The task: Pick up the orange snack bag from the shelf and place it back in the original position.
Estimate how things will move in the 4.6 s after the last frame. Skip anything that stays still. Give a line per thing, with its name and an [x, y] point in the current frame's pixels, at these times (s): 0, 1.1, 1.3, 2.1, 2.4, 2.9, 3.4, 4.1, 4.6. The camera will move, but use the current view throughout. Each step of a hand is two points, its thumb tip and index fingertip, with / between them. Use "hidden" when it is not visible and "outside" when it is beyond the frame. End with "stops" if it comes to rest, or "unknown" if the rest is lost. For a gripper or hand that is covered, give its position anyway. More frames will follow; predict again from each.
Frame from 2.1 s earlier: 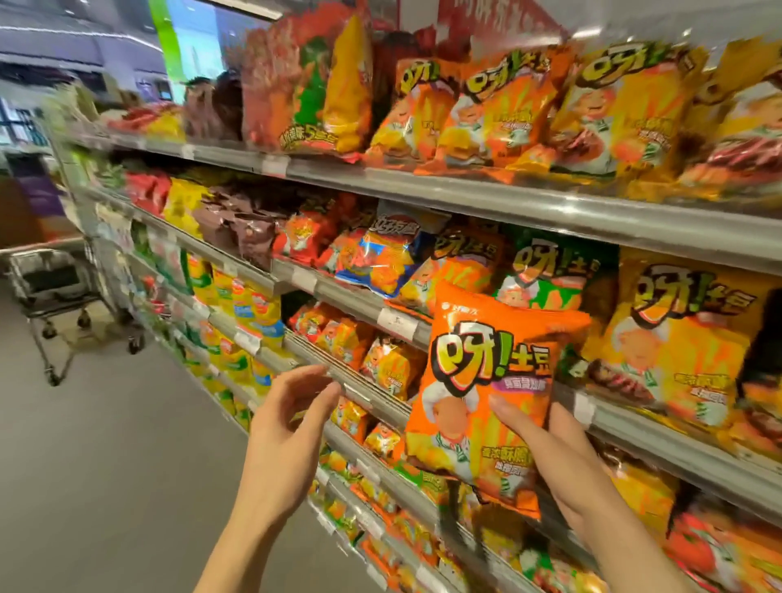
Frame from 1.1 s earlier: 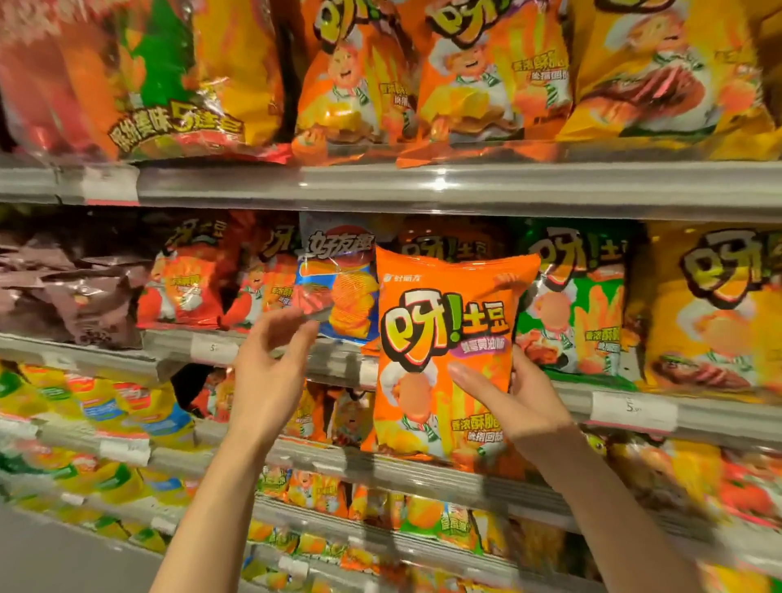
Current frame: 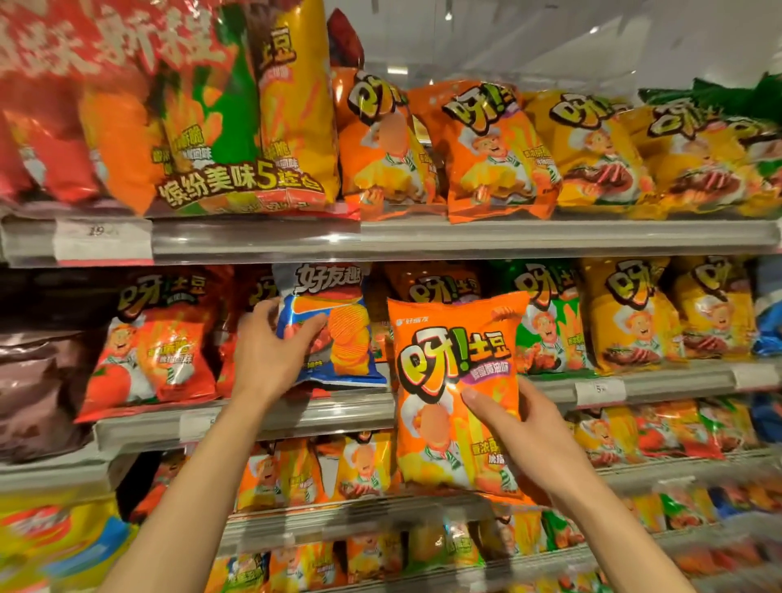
orange potato snack bag: [459, 394] [361, 344] [351, 333] [346, 326] [347, 327] [378, 332] [378, 332] hidden hidden
blue ridged chip bag: [330, 324] [226, 349] [240, 348] [221, 353] [230, 362] [299, 387] [523, 408] outside outside
left hand: [323, 317]/[295, 311] [207, 341]/[176, 326] [222, 343]/[194, 331] [202, 368]/[171, 350] [209, 382]/[173, 358] [279, 426]/[246, 394] [542, 462]/[484, 420] outside outside
right hand: [467, 393]/[473, 384] [365, 321]/[384, 327] [363, 305]/[395, 299] [347, 335]/[373, 300] [354, 336]/[386, 305] [489, 441]/[482, 440] [713, 498]/[704, 497] outside outside

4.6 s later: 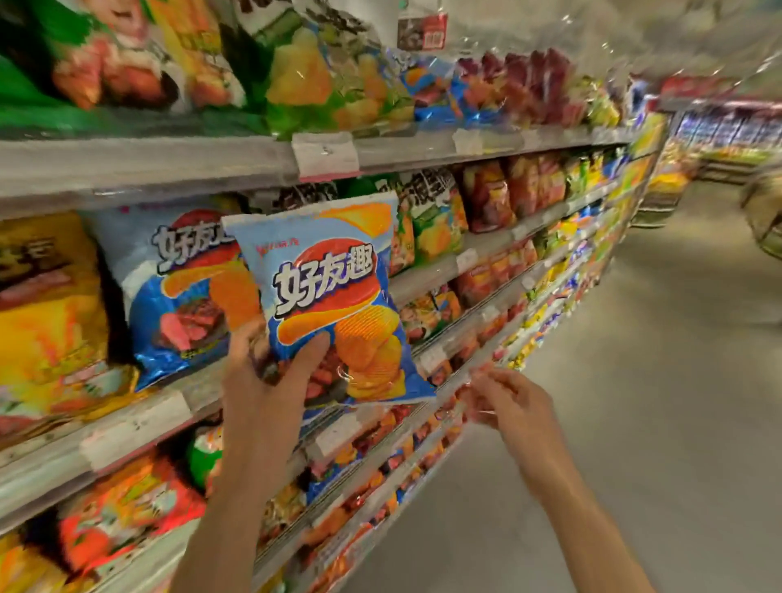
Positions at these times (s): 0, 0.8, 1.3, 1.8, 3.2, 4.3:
blue ridged chip bag: [328, 303] [442, 240] [487, 221] [474, 209] [476, 203] [481, 200]
left hand: [320, 343]/[296, 318] [448, 255]/[426, 244] [492, 222]/[477, 215] [454, 227]/[425, 199] [451, 220]/[418, 195] [444, 212]/[421, 193]
right hand: [475, 376]/[470, 377] [503, 257]/[496, 263] [516, 216]/[492, 242] [499, 200]/[490, 205] [490, 201]/[489, 195] [458, 211]/[447, 214]

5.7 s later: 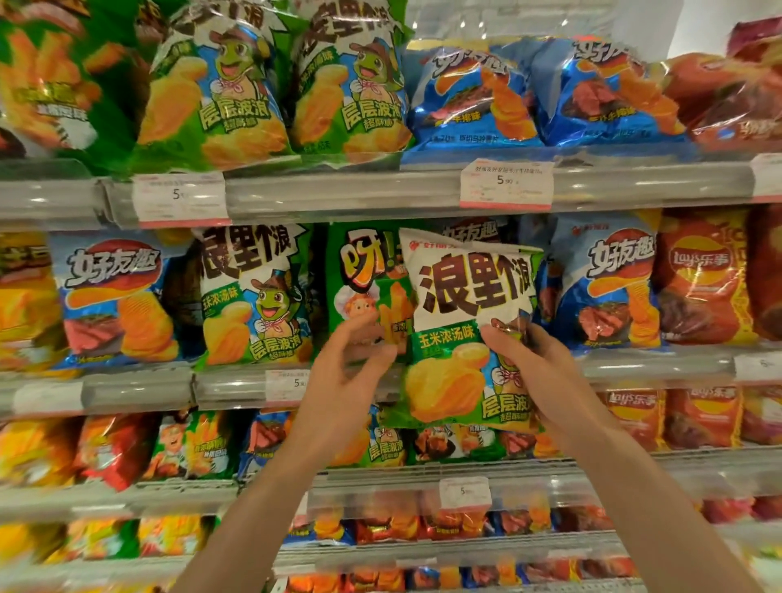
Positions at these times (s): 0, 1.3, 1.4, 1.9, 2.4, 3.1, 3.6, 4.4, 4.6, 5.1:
green and white corn chip bag: [470, 330] [511, 339] [514, 343] [432, 316] [393, 293] [376, 290] stops
green potato snack bag: [369, 287] [371, 287] [371, 295] [267, 326] [248, 325] [238, 326] [105, 417] outside outside outside
left hand: [390, 345]/[383, 309] [387, 288]/[318, 242] [385, 294]/[320, 241] [265, 342]/[218, 274] [245, 333]/[190, 280] [240, 342]/[182, 294] [108, 443]/[38, 390] outside outside outside
right hand: [482, 334]/[483, 320] [524, 335]/[538, 319] [524, 338]/[541, 319] [435, 303]/[455, 297] [383, 305]/[434, 277] [391, 315]/[421, 294] [335, 432]/[334, 429] [123, 432]/[125, 432] [148, 392]/[146, 396] [121, 301]/[197, 286]

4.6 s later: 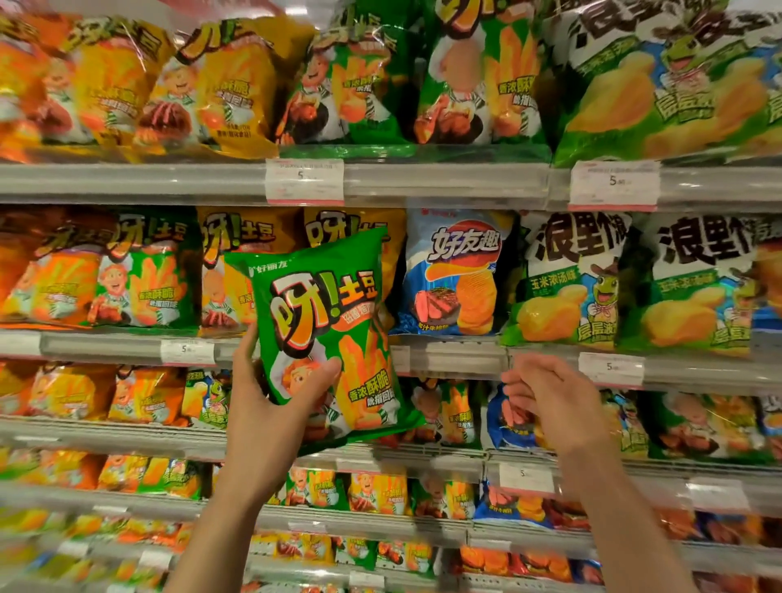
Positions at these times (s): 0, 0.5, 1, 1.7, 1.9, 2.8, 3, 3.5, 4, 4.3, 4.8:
green potato snack bag: [326, 339] [348, 305] [338, 301] [323, 310] [329, 313] [449, 275] [453, 275] [452, 275] [452, 275] [455, 273] [463, 277]
blue ridged chip bag: [453, 273] [455, 276] [449, 274] [442, 302] [464, 321] [597, 330] [593, 330] [588, 333] [578, 327] [580, 329] [609, 402]
left hand: [333, 370]/[262, 311] [360, 324]/[300, 274] [342, 314]/[279, 266] [319, 327]/[259, 274] [327, 333]/[266, 280] [463, 274]/[423, 240] [470, 271]/[427, 246] [466, 282]/[412, 246] [472, 281]/[408, 248] [464, 288]/[414, 251] [440, 365]/[430, 349]
right hand: [519, 362]/[511, 365] [468, 278]/[499, 269] [454, 265]/[451, 265] [439, 301]/[445, 298] [467, 325]/[472, 313] [596, 342]/[604, 325] [590, 341]/[597, 323] [589, 343]/[594, 322] [577, 339]/[579, 319] [576, 343]/[582, 323] [603, 422]/[612, 399]

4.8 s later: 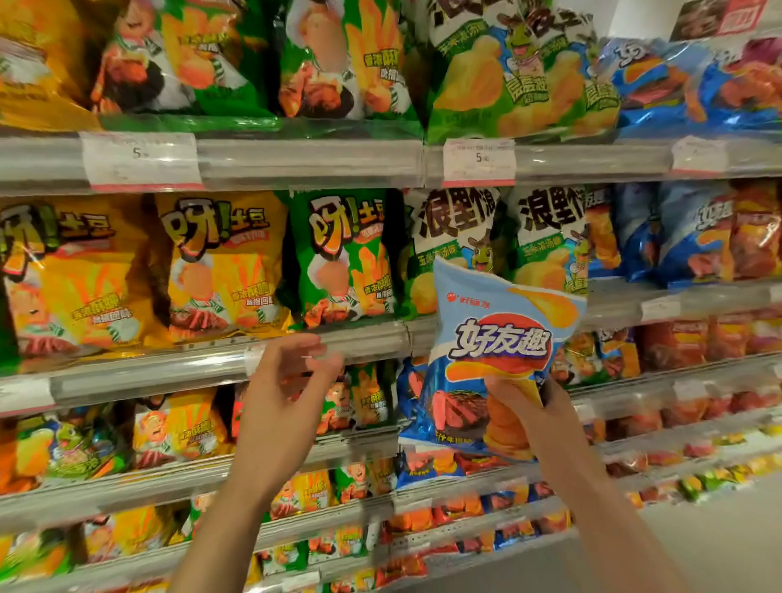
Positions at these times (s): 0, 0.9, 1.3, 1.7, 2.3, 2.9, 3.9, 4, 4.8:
blue ridged chip bag: [495, 363] [746, 434] [768, 384] [689, 316] [575, 253] [573, 252] [587, 243] stops
left hand: [339, 357]/[327, 341] [607, 399]/[598, 387] [687, 352]/[675, 340] [635, 283]/[623, 275] [583, 253]/[563, 228] [582, 251]/[556, 229] [592, 250]/[564, 220] [602, 249]/[579, 220] [577, 411]/[560, 400]
right hand: [492, 382]/[498, 359] outside outside [766, 316]/[747, 304] [643, 231]/[629, 236] [635, 247]/[658, 214] [650, 262]/[645, 221] [671, 265]/[659, 232] [628, 378]/[619, 377]

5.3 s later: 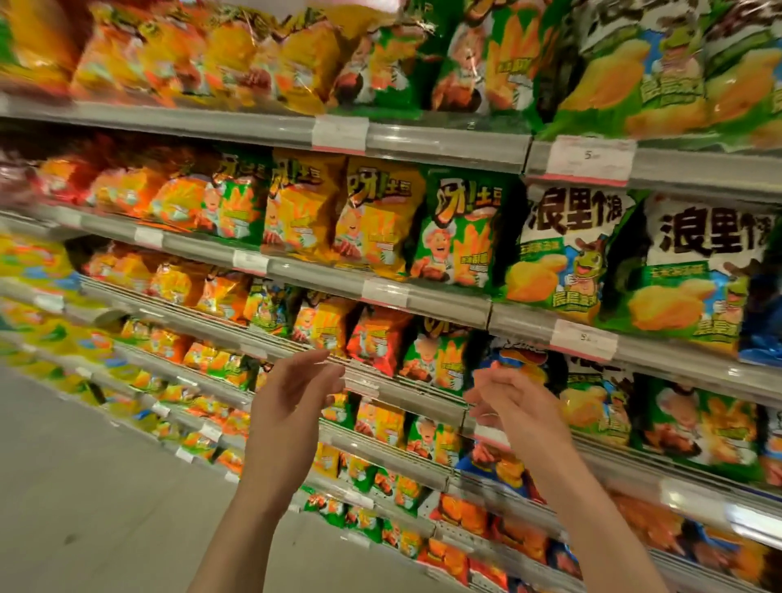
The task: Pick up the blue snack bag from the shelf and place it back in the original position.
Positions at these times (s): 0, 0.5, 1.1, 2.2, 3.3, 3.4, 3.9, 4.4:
green potato snack bag: [238, 196] [238, 196] [238, 196] [238, 198] [217, 212] [236, 214] [275, 214] [262, 207]
left hand: [336, 370]/[331, 354] [290, 284]/[289, 276] [273, 239]/[274, 240] [223, 191]/[216, 181] [195, 223]/[197, 203] [214, 222]/[216, 205] [263, 220]/[250, 199] [251, 214]/[237, 191]
right hand: [478, 377]/[473, 376] [398, 289]/[394, 291] [374, 273]/[371, 270] [265, 221]/[267, 208] [313, 256]/[321, 251] [338, 257]/[340, 251] [356, 212]/[404, 216] [359, 214]/[392, 218]

